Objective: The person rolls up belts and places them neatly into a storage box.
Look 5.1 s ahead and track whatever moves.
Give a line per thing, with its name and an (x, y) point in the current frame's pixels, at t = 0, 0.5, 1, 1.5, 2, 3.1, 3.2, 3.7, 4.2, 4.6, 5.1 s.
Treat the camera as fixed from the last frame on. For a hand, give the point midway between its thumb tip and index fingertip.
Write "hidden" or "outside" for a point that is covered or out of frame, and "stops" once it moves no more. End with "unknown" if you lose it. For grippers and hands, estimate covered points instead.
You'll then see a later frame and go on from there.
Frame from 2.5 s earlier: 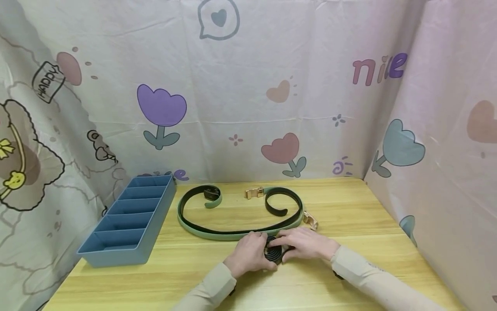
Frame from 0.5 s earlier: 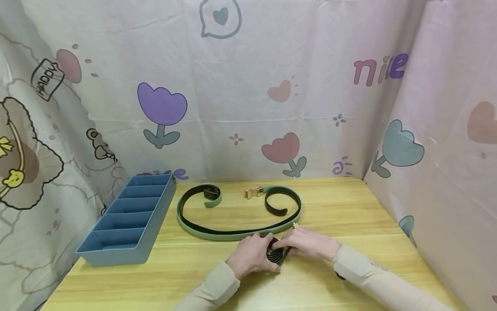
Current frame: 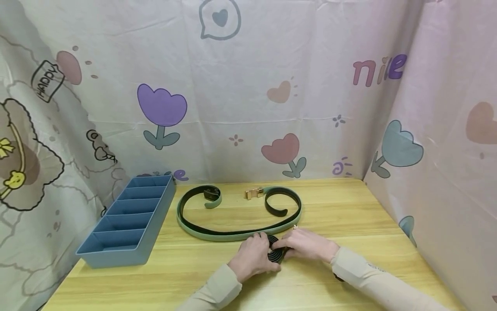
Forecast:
black belt with gold buckle: (276, 253) (274, 253) (276, 251) (277, 248) (276, 241) (270, 227) (268, 227) (263, 223) (241, 213) (209, 200) (171, 197)
left hand: (269, 256) (269, 254) (268, 252) (268, 252) (269, 244) (270, 235) (268, 237) (263, 230) (235, 218) (203, 200) (164, 191)
right hand: (273, 258) (271, 258) (271, 256) (275, 246) (277, 234) (268, 234) (267, 234) (260, 231) (256, 219) (267, 216) (271, 219)

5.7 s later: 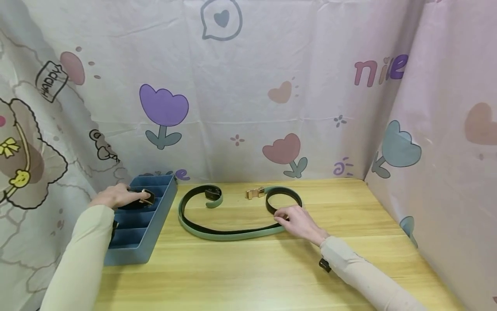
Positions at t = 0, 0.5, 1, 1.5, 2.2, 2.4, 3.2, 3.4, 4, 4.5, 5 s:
left hand: (128, 192) (136, 204) (139, 201) (131, 200) (160, 196) (172, 199) (175, 212) (176, 213) (174, 196) (176, 184) (181, 188)
right hand: (270, 220) (271, 221) (271, 220) (279, 209) (294, 202) (295, 203) (295, 198) (299, 195) (305, 187) (300, 171) (287, 155)

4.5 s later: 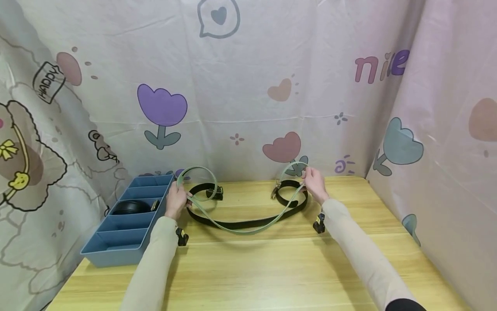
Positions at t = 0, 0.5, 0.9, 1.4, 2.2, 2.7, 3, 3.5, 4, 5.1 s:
green belt with gold buckle: (243, 232) (240, 243) (246, 231) (258, 227) (280, 240) (281, 247) (266, 251) (264, 264) stops
left hand: (176, 184) (181, 188) (187, 195) (205, 207) (215, 196) (220, 196) (226, 206) (230, 234) (241, 241) (250, 254)
right hand: (300, 170) (287, 154) (317, 152) (349, 170) (353, 203) (314, 198) (268, 243) (275, 264) (270, 265) (261, 254)

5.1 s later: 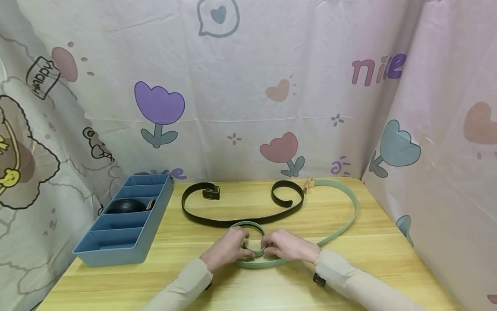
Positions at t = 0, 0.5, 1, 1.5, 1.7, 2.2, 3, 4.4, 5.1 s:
left hand: (247, 254) (250, 256) (252, 255) (249, 252) (250, 252) (245, 234) (247, 254) (246, 253) (249, 249)
right hand: (257, 255) (253, 252) (252, 254) (253, 255) (254, 256) (252, 251) (249, 251) (248, 249) (248, 246)

